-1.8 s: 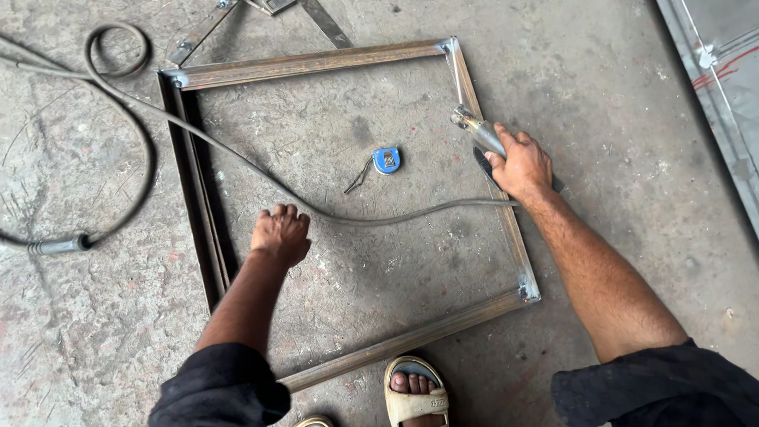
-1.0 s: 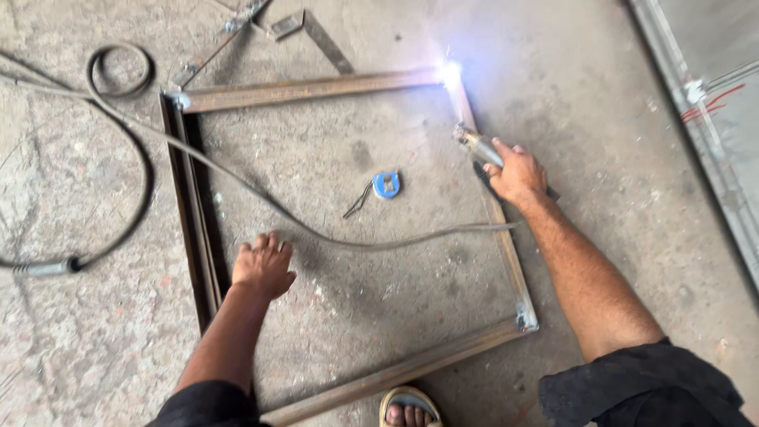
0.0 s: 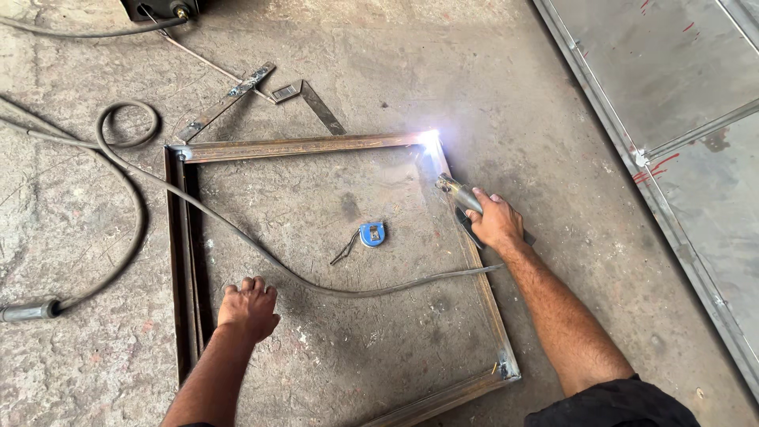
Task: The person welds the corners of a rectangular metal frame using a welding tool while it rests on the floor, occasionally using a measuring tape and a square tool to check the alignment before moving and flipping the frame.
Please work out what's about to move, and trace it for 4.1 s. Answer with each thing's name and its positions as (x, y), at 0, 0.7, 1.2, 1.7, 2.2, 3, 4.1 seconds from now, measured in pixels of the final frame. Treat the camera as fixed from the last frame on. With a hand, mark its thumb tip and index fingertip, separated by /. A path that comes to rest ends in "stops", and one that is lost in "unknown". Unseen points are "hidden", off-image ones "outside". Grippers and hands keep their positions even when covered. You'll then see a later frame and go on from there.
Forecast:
welding electrode holder with cable: (465, 198) (445, 192) (337, 199) (293, 210) (281, 218) (280, 224) (395, 212)
left hand: (276, 319)/(266, 292) (294, 321)/(283, 299) (248, 330)/(243, 307) (242, 328)/(238, 303) (241, 335)/(240, 317) (246, 335)/(240, 311) (239, 341)/(237, 308)
right hand: (469, 213)/(478, 188) (449, 205)/(456, 181) (338, 204)/(335, 190) (300, 222)/(300, 196) (290, 232)/(286, 203) (289, 235)/(282, 202) (398, 226)/(398, 196)

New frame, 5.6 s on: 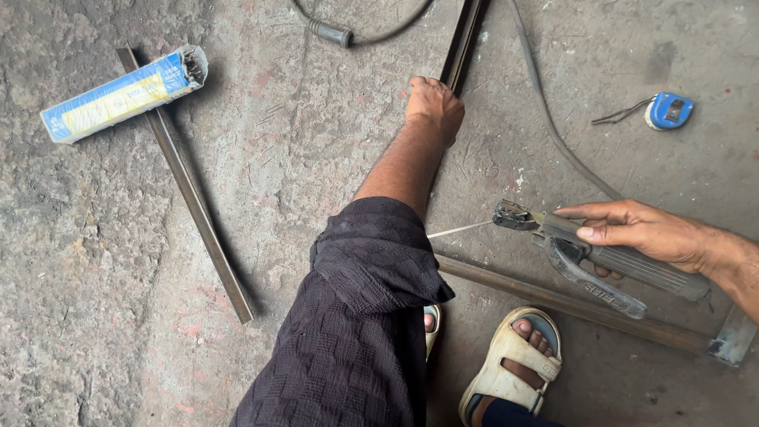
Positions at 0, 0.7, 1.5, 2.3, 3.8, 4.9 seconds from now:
welding electrode holder with cable: (593, 246) (575, 243) (613, 231) (582, 242) (757, 198) outside
left hand: (444, 138)/(435, 110) (442, 131)/(435, 120) (450, 134)/(439, 116) (449, 138)/(442, 109) (416, 101)/(410, 98) (734, 126)/(694, 162)
right hand: (580, 233)/(560, 218) (554, 224)/(541, 220) (601, 226)/(580, 217) (562, 249)/(553, 215) (745, 176)/(715, 179) outside

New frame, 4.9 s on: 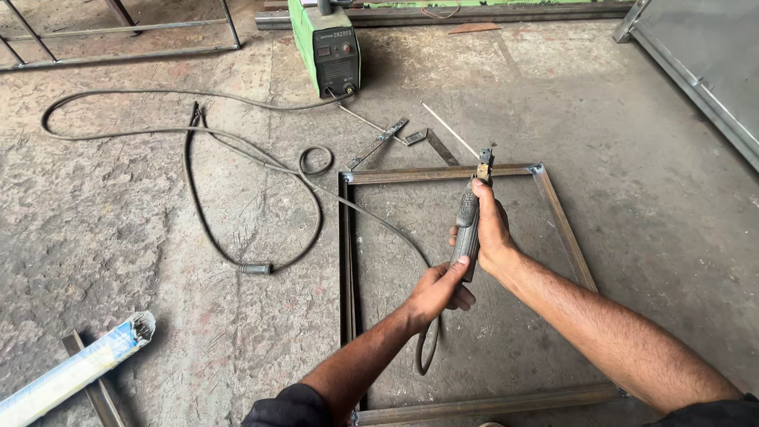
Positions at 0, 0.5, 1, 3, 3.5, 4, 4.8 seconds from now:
welding electrode holder with cable: (470, 219) (476, 212) (554, 201) hidden hidden (246, 292) (222, 308)
left hand: (461, 256)/(468, 279) (467, 277)/(457, 286) (379, 244)/(367, 239) unknown
right hand: (478, 184)/(468, 208) (486, 166)/(476, 181) (579, 154)/(561, 169) (456, 275)/(450, 248) (473, 282)/(469, 265) (477, 261)/(472, 241) (486, 276)/(479, 246)

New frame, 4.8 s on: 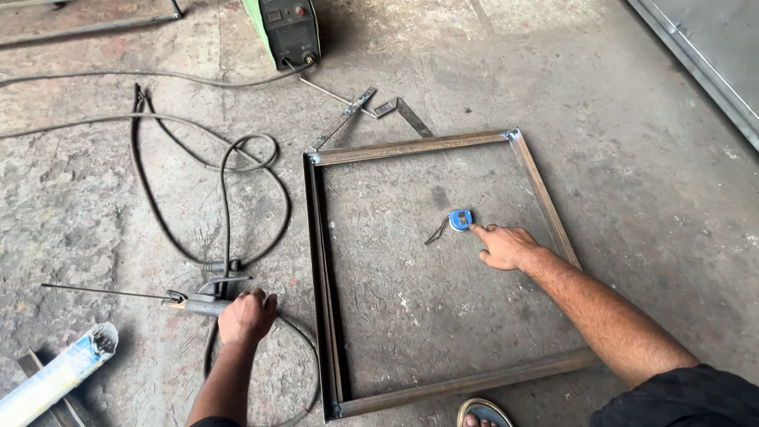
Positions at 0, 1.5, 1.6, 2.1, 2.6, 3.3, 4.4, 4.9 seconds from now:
welding electrode holder with cable: (213, 306) (216, 286) stops
flat metal grounding strip: (344, 119) (344, 119) (344, 119) (344, 119) (342, 99) (336, 112) stops
left hand: (276, 295)/(263, 300) (332, 264)/(314, 269) (332, 262)/(314, 267) (337, 257)/(318, 259) (334, 259)/(315, 260) (329, 257)/(312, 263) (313, 298)/(305, 299) (309, 290)/(302, 301)
right hand: (485, 254)/(476, 224) (386, 130)/(384, 134) (369, 111)/(367, 120) (327, 73)/(326, 94) (307, 83)/(320, 102) (429, 175)/(433, 172) (492, 243)/(502, 220) (448, 279)/(447, 252)

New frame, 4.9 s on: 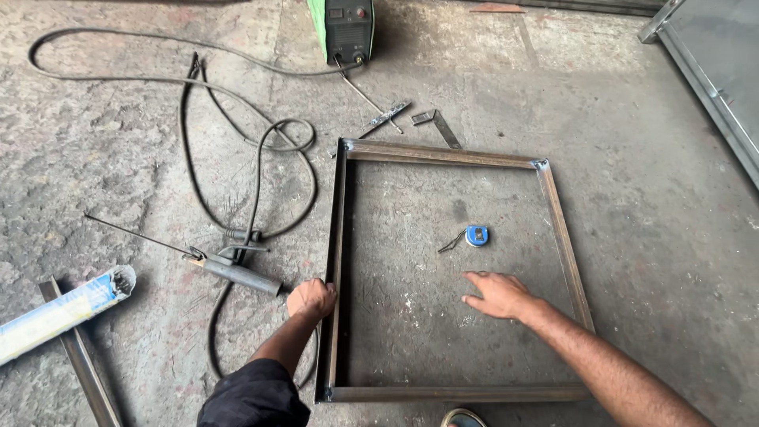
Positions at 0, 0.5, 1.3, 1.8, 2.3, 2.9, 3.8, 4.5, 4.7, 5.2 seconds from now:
square angle-iron frame: (453, 270) (450, 271) (453, 275) (438, 273) (436, 267) (431, 255) (429, 257) (330, 275) (290, 316) (266, 291)
left hand: (329, 288)/(320, 298) (338, 270)/(322, 284) (337, 272)/(322, 286) (328, 276)/(312, 291) (320, 265)/(299, 296) (325, 282)/(298, 294) (321, 271)/(292, 297) outside outside outside
right hand: (464, 299)/(466, 273) (442, 295)/(445, 266) (583, 306)/(597, 292) (582, 314)/(594, 316) (578, 298)/(593, 304) (564, 293)/(577, 310) (564, 284)/(577, 306) (472, 225)/(483, 243) (443, 223)/(456, 239) (427, 209)/(439, 229)

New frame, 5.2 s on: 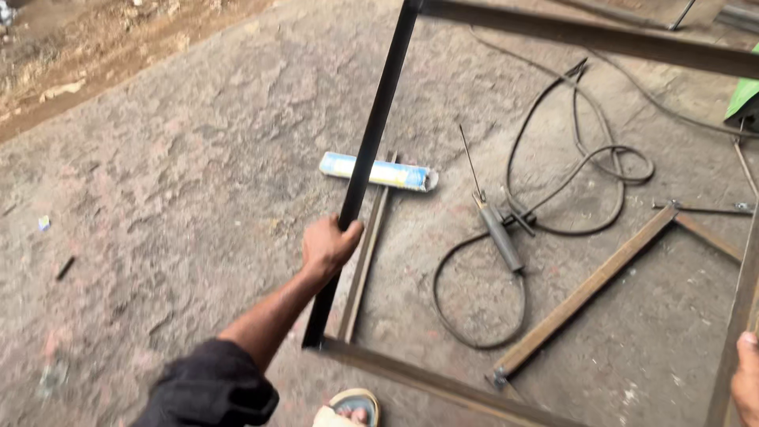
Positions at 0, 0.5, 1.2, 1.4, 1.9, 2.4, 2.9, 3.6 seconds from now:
square angle-iron frame: (563, 225) (394, 208) (258, 291) (245, 282) (219, 239) (201, 216) (195, 187) (195, 187)
left hand: (356, 227)/(345, 234) (258, 254)/(252, 268) (157, 393)/(145, 419) (152, 381)/(136, 408) (283, 332)/(272, 317) (261, 297)/(263, 290) (289, 242)/(289, 239) (368, 268)/(350, 265)
right hand: (732, 325)/(719, 356) (580, 183)/(590, 213) (375, 242)/(388, 247) (358, 242)/(372, 244) (363, 188)/(375, 177) (518, 226)/(540, 207) (521, 249)/(539, 232) (490, 241)/(503, 223)

